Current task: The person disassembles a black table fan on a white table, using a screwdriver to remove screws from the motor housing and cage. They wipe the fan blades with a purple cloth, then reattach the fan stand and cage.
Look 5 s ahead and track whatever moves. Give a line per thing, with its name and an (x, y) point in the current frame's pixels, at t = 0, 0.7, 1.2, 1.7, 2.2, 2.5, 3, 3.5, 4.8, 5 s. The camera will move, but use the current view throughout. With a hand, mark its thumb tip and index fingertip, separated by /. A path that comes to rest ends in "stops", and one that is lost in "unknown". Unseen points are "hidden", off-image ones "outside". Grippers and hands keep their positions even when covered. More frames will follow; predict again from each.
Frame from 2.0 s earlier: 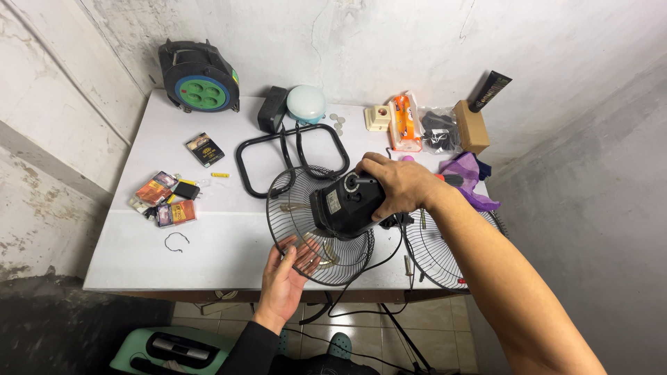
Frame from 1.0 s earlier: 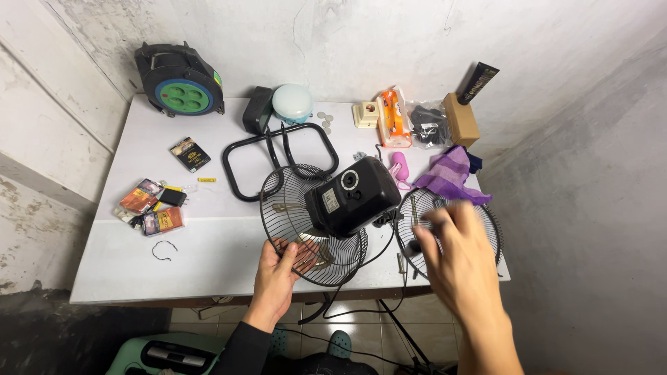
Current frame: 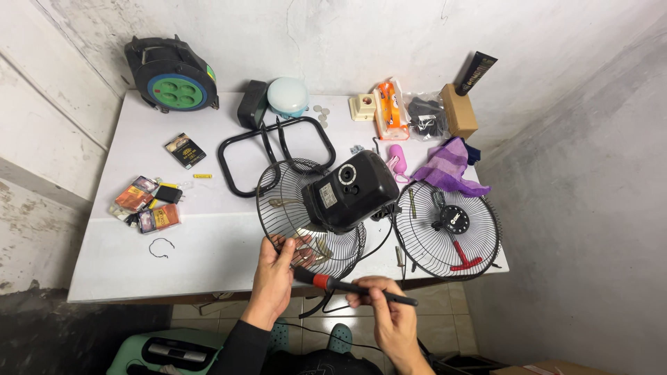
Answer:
black fan motor with rear cage: (331, 203) (334, 201) (333, 203) (334, 205) (334, 204) (335, 203) (332, 206) (330, 208) (321, 207) (318, 211)
black brush with red collar: (352, 289) (366, 254) (343, 274) (344, 290) (320, 246) (306, 267) (418, 170) hidden hidden hidden
left hand: (290, 239)/(292, 240) (293, 241)/(296, 241) (267, 235)/(297, 232) (277, 240)/(300, 239) (291, 245)/(298, 239) (295, 249)/(298, 238) (274, 237)/(293, 237) (278, 246)/(295, 248) (251, 221)/(272, 211) (263, 234)/(272, 223)
right hand: (375, 288)/(362, 284) (387, 264)/(379, 254) (358, 281)/(350, 274) (362, 286)/(353, 283) (326, 251)/(325, 244) (314, 271)/(312, 264) (391, 175)/(416, 166) (365, 187)/(389, 176) (362, 211)/(326, 142) (356, 212)/(313, 152)

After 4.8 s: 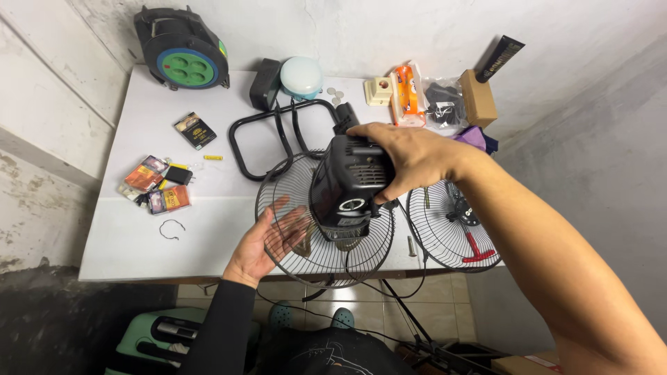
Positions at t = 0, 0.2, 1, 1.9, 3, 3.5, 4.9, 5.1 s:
black fan motor with rear cage: (339, 198) (335, 201) (321, 196) (320, 190) (323, 190) stops
black brush with red collar: hidden hidden (400, 128) (400, 128) (399, 219) (385, 215) stops
purple cloth: (471, 139) (471, 139) (471, 139) (471, 139) (471, 139) (471, 139) (531, 148) (576, 186)
left hand: (266, 208)/(286, 199) (276, 222)/(286, 211) (278, 222)/(279, 222) (277, 220)/(278, 224) (290, 236)/(288, 237) (298, 249)/(299, 249) (323, 262)/(326, 261) (322, 260)/(324, 260)
right hand: (383, 204)/(350, 131) (376, 204)/(335, 141) (355, 192)/(306, 141) (350, 185)/(305, 136) (402, 242)/(402, 226) (392, 251)/(386, 232) (562, 143)/(565, 144) (625, 193)/(633, 193)

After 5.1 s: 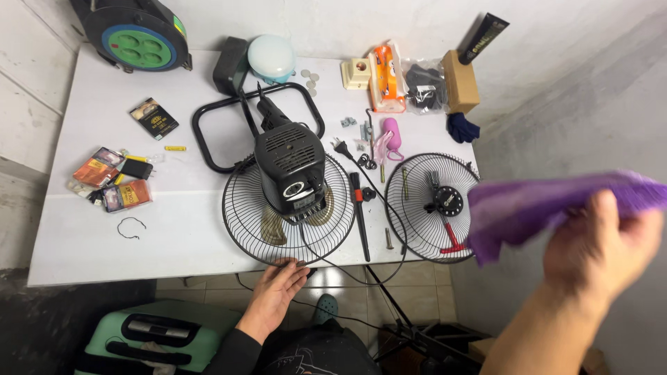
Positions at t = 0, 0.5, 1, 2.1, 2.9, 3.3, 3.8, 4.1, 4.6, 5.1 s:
purple cloth: (547, 206) (366, 317) (336, 262) (334, 258) (327, 255) stops
left hand: (291, 265)/(294, 263) (296, 269)/(298, 267) (297, 267)/(300, 265) (298, 268)/(302, 266) (248, 261)/(254, 260) (271, 265)/(273, 260) (279, 264)/(287, 263) (278, 264)/(286, 261) (270, 262)/(278, 257) (263, 260)/(272, 257)
right hand: (600, 201)/(608, 201) (396, 277)/(389, 281) (337, 268)/(333, 261) (338, 238)/(338, 244) (328, 253)/(327, 255) (316, 257)/(317, 260) (334, 242)/(334, 245) (341, 233)/(340, 236) (348, 213)/(347, 218) (335, 239)/(333, 242)

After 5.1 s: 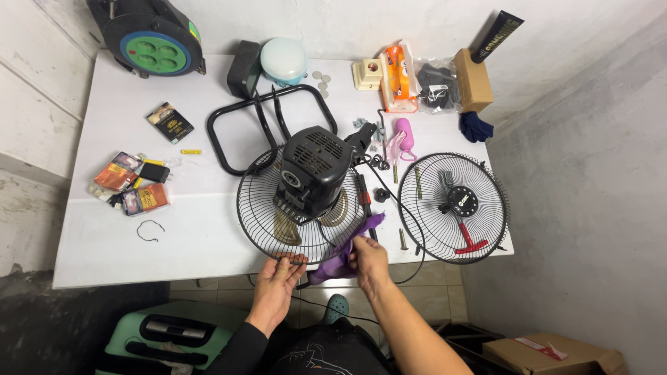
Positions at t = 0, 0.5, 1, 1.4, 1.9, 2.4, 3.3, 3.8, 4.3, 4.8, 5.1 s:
black brush with red collar: (366, 206) (366, 206) (366, 206) (366, 206) (366, 206) (366, 206) (366, 206) (366, 206) (366, 206) (370, 246) (373, 247)
purple cloth: (342, 256) (330, 261) (322, 260) (322, 261) (334, 262) (340, 262) (343, 258) (341, 268) (323, 285) (307, 294) (311, 294)
left hand: (284, 257)/(294, 254) (276, 256)/(284, 254) (294, 258)/(299, 256) (296, 261)/(300, 256) (294, 261)/(299, 256) (294, 261)/(299, 256) (266, 251)/(273, 250) (257, 249)/(263, 251) (313, 278)/(317, 273) (298, 265)/(305, 266) (299, 266)/(305, 268)
right hand: (354, 236)/(352, 239) (334, 254)/(333, 257) (316, 264)/(322, 267) (318, 261)/(323, 264) (339, 253)/(344, 254) (352, 241)/(356, 240) (361, 226)/(361, 229) (343, 275)/(342, 277) (349, 271)/(348, 272) (386, 257)/(391, 254) (392, 253)/(398, 245)

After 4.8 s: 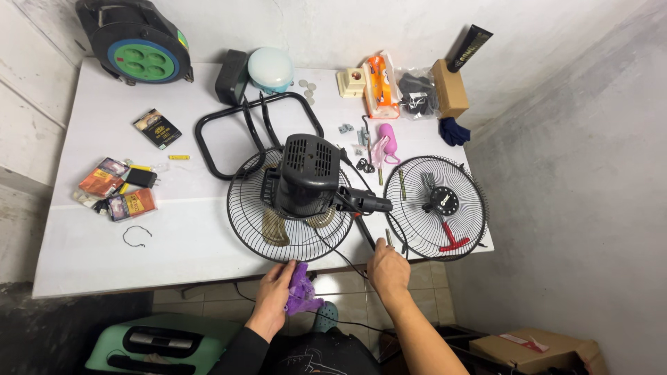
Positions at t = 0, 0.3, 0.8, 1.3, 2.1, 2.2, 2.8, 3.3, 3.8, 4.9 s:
black brush with red collar: (366, 232) (370, 225) (351, 238) (354, 228) (373, 248) (368, 235) (351, 246) (385, 237) (392, 252) (385, 246)
left hand: (292, 263)/(298, 265) (293, 264)/(298, 267) (294, 265)/(301, 265) (293, 264)/(299, 264) (290, 262)/(296, 264) (290, 263)/(297, 264) (289, 264)/(295, 264) (282, 263)/(288, 263) stops
right hand: (377, 255)/(381, 251) (383, 248)/(389, 241) (387, 273)/(382, 262) (377, 251)/(375, 245) (392, 254)/(388, 249) (389, 255)/(385, 248) (374, 271)/(367, 264) (380, 269)/(376, 262) (392, 276)/(390, 268) (390, 272)/(388, 263)

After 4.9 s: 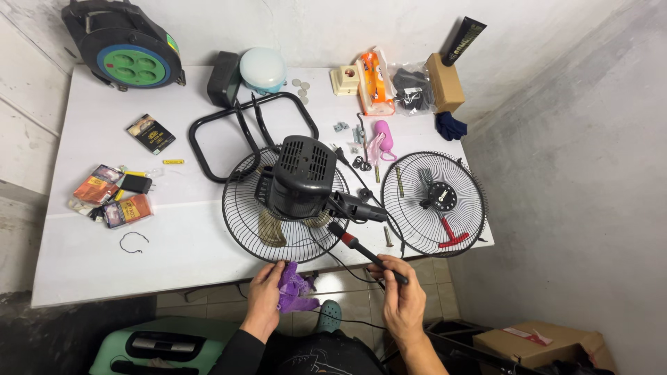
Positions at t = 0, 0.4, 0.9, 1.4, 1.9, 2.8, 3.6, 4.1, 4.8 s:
black brush with red collar: (366, 252) (387, 260) (363, 240) (375, 254) (376, 246) (371, 247) (353, 234) (363, 253) (367, 237)
purple cloth: (295, 291) (301, 290) (310, 289) (313, 289) (316, 289) (303, 290) (292, 286) (295, 288) (313, 291)
left hand: (280, 263)/(284, 263) (290, 263)/(295, 264) (297, 263)/(304, 263) (299, 264)/(305, 264) (307, 261)/(312, 263) (287, 263)/(297, 263) (271, 263)/(280, 261) (275, 264)/(285, 263) (298, 265)/(308, 267)
right hand: (388, 270)/(385, 261) (405, 275)/(402, 265) (386, 252)/(382, 245) (401, 269)/(396, 262) (400, 258)/(396, 250) (393, 257)/(389, 250) (373, 243)/(370, 235) (384, 265)/(380, 257) (390, 247)/(387, 240)

